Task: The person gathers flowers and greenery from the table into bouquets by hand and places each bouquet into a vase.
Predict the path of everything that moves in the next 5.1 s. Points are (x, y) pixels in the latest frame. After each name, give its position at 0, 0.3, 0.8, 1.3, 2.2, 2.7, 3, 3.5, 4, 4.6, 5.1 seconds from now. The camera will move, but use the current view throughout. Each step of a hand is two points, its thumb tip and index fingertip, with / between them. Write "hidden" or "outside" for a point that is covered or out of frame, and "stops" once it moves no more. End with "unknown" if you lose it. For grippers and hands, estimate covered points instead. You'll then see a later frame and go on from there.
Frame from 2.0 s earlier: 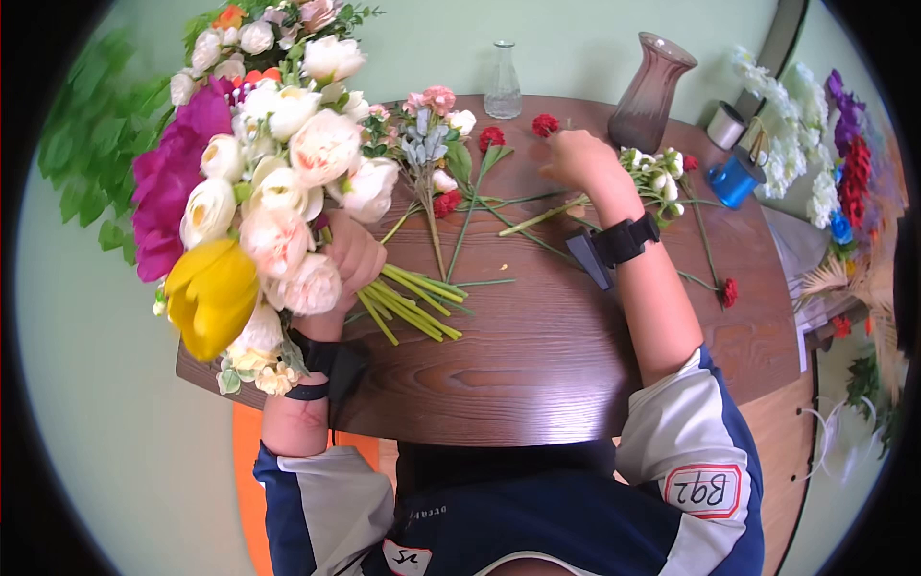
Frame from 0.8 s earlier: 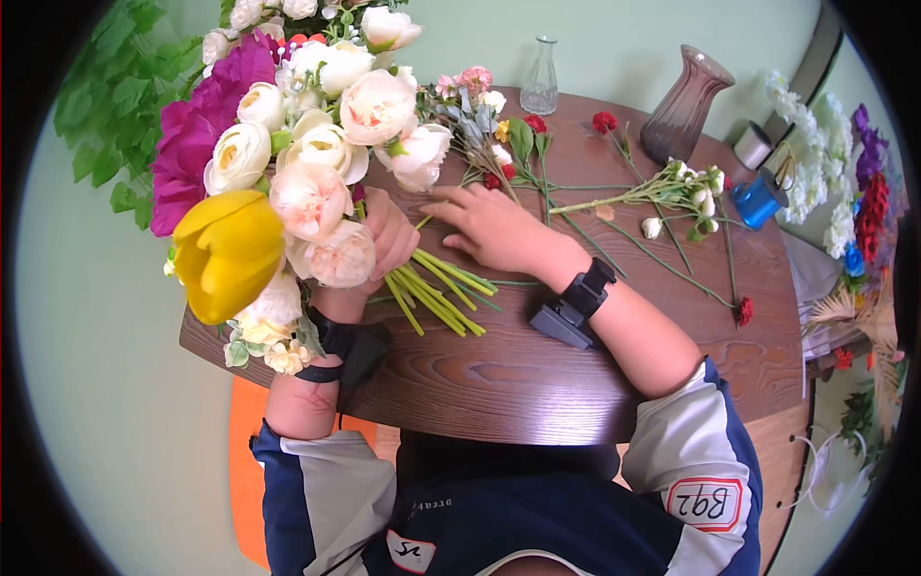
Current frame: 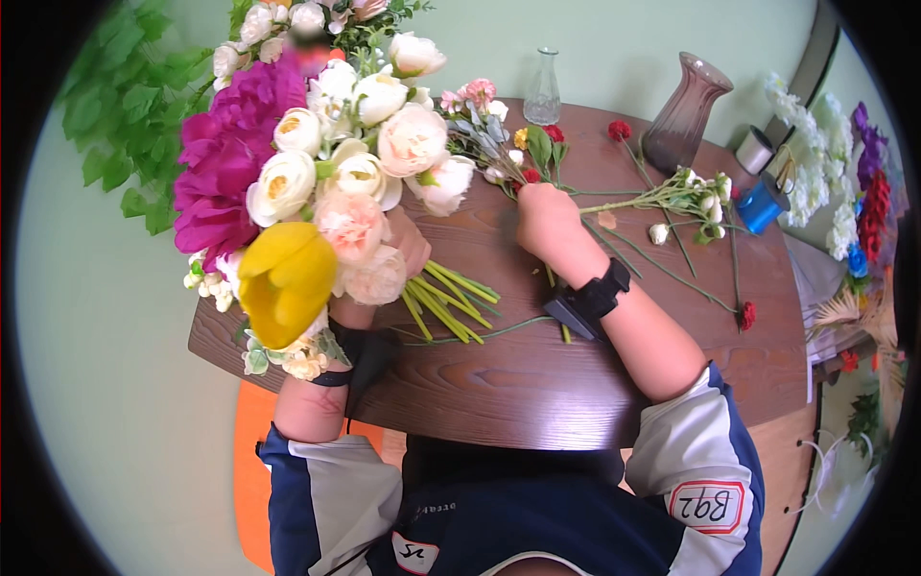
large mixed bouquet with magenta peony and yellow tulip: (317, 194) (323, 199) (333, 246) (337, 256) (343, 250) (346, 250) (352, 222) (354, 236) (368, 208) (369, 210) (351, 205)
pale pink peony stem: (541, 252) (517, 236) (637, 74) (617, 100) (609, 51) (531, 137) (529, 131) (514, 170) (512, 166) (526, 169) (413, 174)
right hand: (534, 223)/(532, 215) (514, 235)/(520, 229) (543, 124)/(532, 133) (497, 194)/(482, 199) (516, 142)/(530, 167) (457, 220)/(443, 197) (463, 241)/(447, 224) (457, 257)/(448, 214) (432, 248)/(446, 193) (444, 238)/(461, 182) (433, 242)/(436, 221)

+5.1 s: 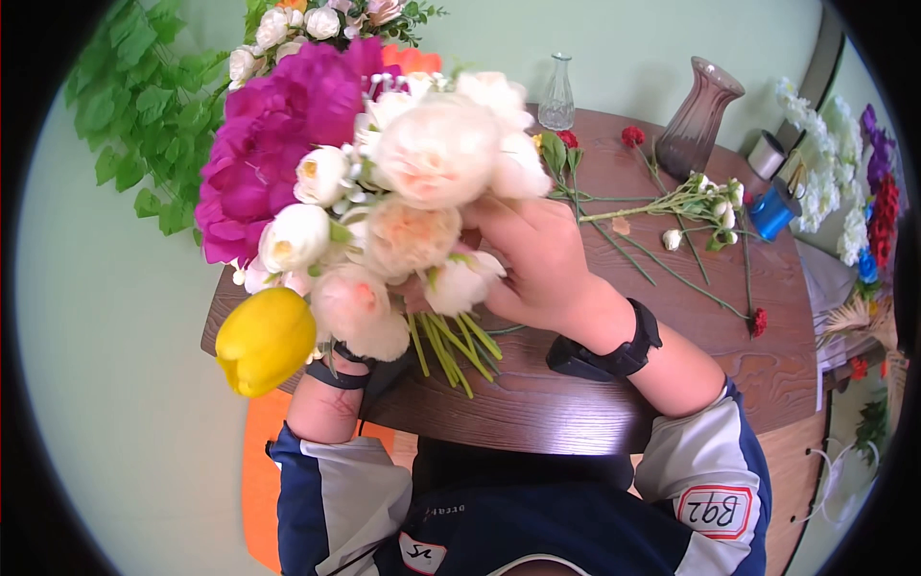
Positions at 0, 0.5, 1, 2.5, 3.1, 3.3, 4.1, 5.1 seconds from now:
large mixed bouquet with magenta peony and yellow tulip: (367, 209) (298, 188) (339, 181) (223, 196) (172, 217) (161, 209) (215, 174) (307, 169)
red carnation stem: hidden hidden hidden (436, 324) (494, 210) (509, 215) stops
white flower with long light green stem: hidden hidden hidden (325, 191) (325, 191) (325, 191) (509, 289) (570, 278)
left hand: (366, 254)/(385, 272) (363, 225)/(372, 236) (392, 219)/(397, 240) (285, 195)/(286, 208) (224, 201)/(227, 218) (211, 205)/(217, 223) (271, 200)/(277, 217) (365, 202)/(362, 215)
right hand: (450, 247)/(454, 226) (407, 315)/(434, 229) (428, 317)/(424, 312) (496, 326)/(500, 313) (461, 231)/(450, 213) (364, 278)/(344, 244) (537, 340)/(535, 339) (635, 243)/(635, 251)

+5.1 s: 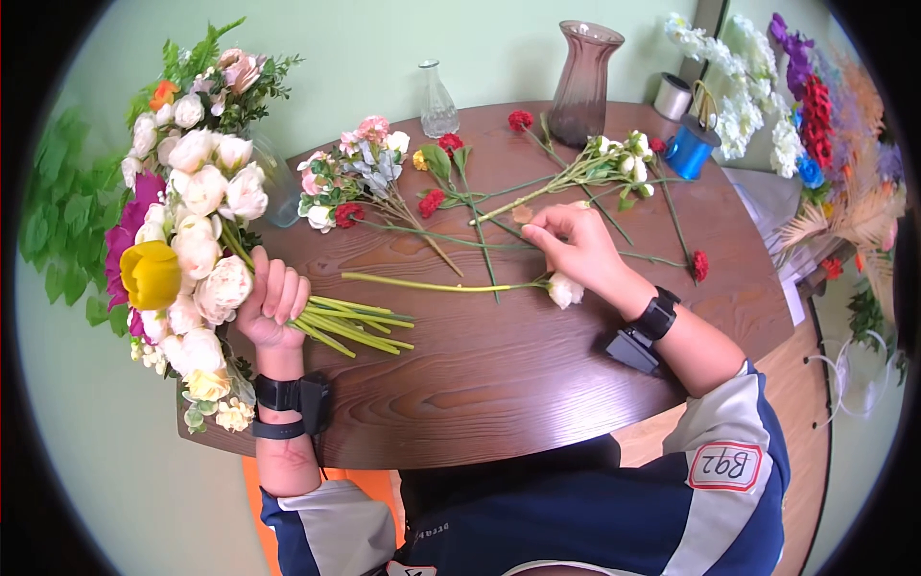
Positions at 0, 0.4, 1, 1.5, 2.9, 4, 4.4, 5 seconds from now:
large mixed bouquet with magenta peony and yellow tulip: (199, 259) (225, 288) (250, 278) (271, 307) (291, 316) (315, 323) (315, 332) (318, 299)
red flower stem with large green leaf: (463, 183) (463, 182) (659, 7) (646, 36) (538, 103) (490, 24) (442, 44) (467, 32)
left hand: (252, 275)/(256, 285) (232, 302)/(250, 305) (193, 328)/(211, 328) (188, 301)/(205, 299) (205, 291)/(220, 289) (220, 292)/(233, 290) (222, 293)/(234, 291) (189, 337)/(200, 333)
right hand: (528, 231)/(533, 237) (470, 217)/(487, 206) (548, 7)/(531, 3) (450, 87)/(428, 69) (387, 172)/(369, 150) (317, 93)/(287, 100) (310, 122)/(292, 128) (329, 113)/(315, 131)

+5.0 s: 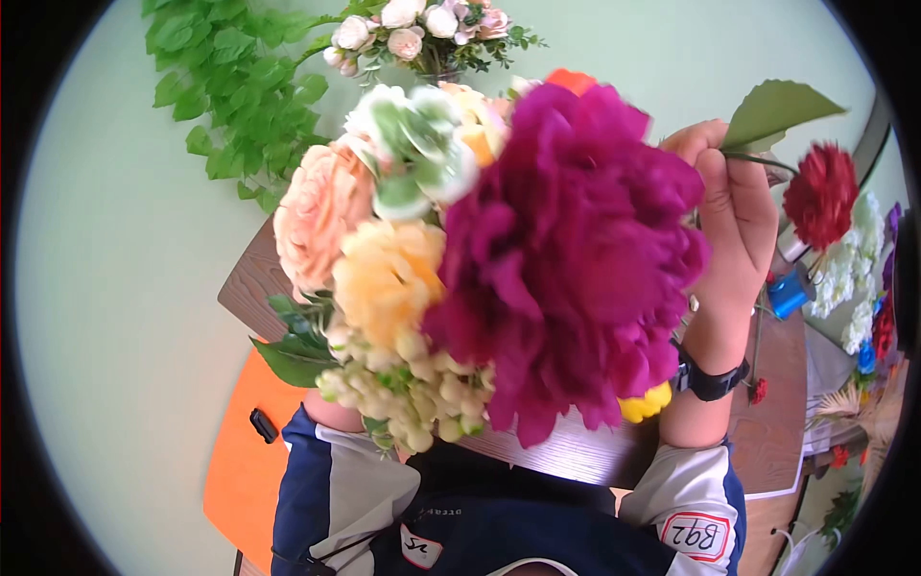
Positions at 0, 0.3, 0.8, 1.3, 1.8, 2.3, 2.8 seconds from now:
large mixed bouquet with magenta peony and yellow tulip: (482, 259) (483, 273) (480, 275) (494, 265) (484, 258) (494, 274) (495, 268)
red flower stem with large green leaf: (763, 158) (763, 161) (749, 206) (731, 197) (738, 173) (736, 175) (738, 167)
left hand: (326, 219)/(336, 222) (334, 235)/(344, 238) (362, 226)/(369, 230) (379, 222)/(382, 227) (380, 184)/(374, 194) (389, 170)/(375, 180) (407, 142)/(388, 150)
right hand: (698, 156)/(676, 156) (704, 151)/(679, 157) (666, 192)/(651, 187) (680, 203)/(665, 202) (675, 164)/(653, 163) (671, 170)/(653, 177) (672, 172)/(656, 162)

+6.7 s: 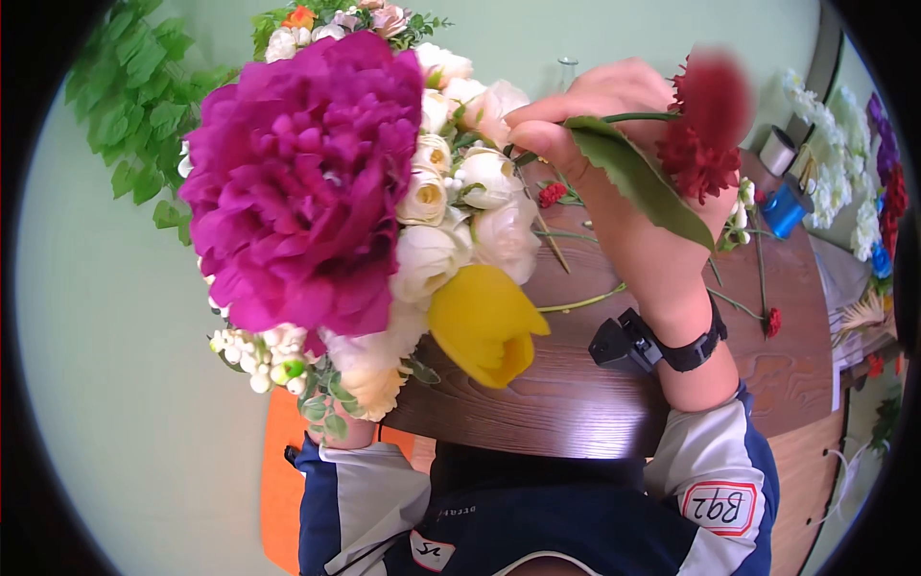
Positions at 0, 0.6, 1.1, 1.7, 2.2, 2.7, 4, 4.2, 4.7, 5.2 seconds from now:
large mixed bouquet with magenta peony and yellow tulip: (360, 223) (408, 192) (429, 200) (419, 200) (384, 252) (406, 274) (671, 38) (675, 37) (603, 40) outside
red flower stem with large green leaf: (640, 122) (598, 58) (620, 53) (574, 61) (581, 132) (541, 177) hidden hidden hidden hidden
left hand: (387, 222)/(407, 237) (438, 233)/(459, 234) (431, 251)/(483, 242) (406, 239)/(458, 231) (412, 213)/(464, 202) (401, 200)/(451, 185) (567, 36)/(601, 36) (581, 35)/(620, 28) (583, 43)/(597, 41) (625, 2)/(640, 4)
right hand: (532, 136)/(537, 126) (537, 67)/(529, 60) (576, 54)/(566, 53) (532, 86)/(525, 85) (526, 182)/(514, 148) (525, 190)/(513, 161) (640, 96)/(638, 61) (659, 97)/(649, 58) (711, 78)/(724, 64) (698, 87)/(717, 93)

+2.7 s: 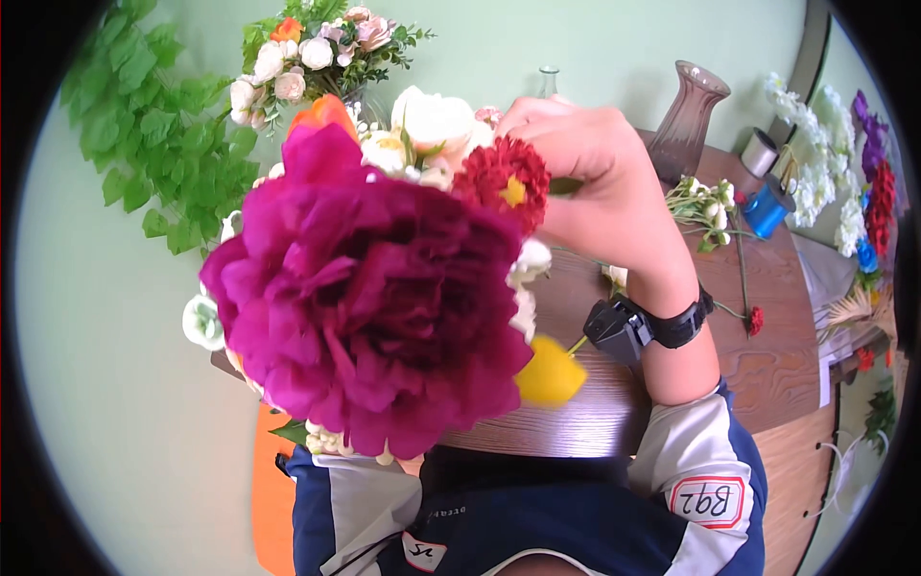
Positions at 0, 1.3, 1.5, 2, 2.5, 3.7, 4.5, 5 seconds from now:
large mixed bouquet with magenta peony and yellow tulip: (389, 281) (647, 46) (652, 44) (580, 50) outside outside outside (642, 2)
purple ribbed glass vase: (685, 124) (685, 124) (685, 124) (685, 123) (671, 129) stops
left hand: (384, 209)/(431, 195) (543, 47)/(578, 46) (557, 46)/(597, 38) (559, 54)/(574, 51) (600, 14)/(615, 14) (684, 0)/outside outside (668, 13)/(683, 21)
right hand: (496, 200)/(484, 174) (617, 103)/(615, 69) (635, 104)/(626, 66) (690, 83)/(703, 69) (676, 93)/(695, 98) (673, 96)/(721, 69) (638, 49)/(649, 47) (650, 71)/(652, 59)

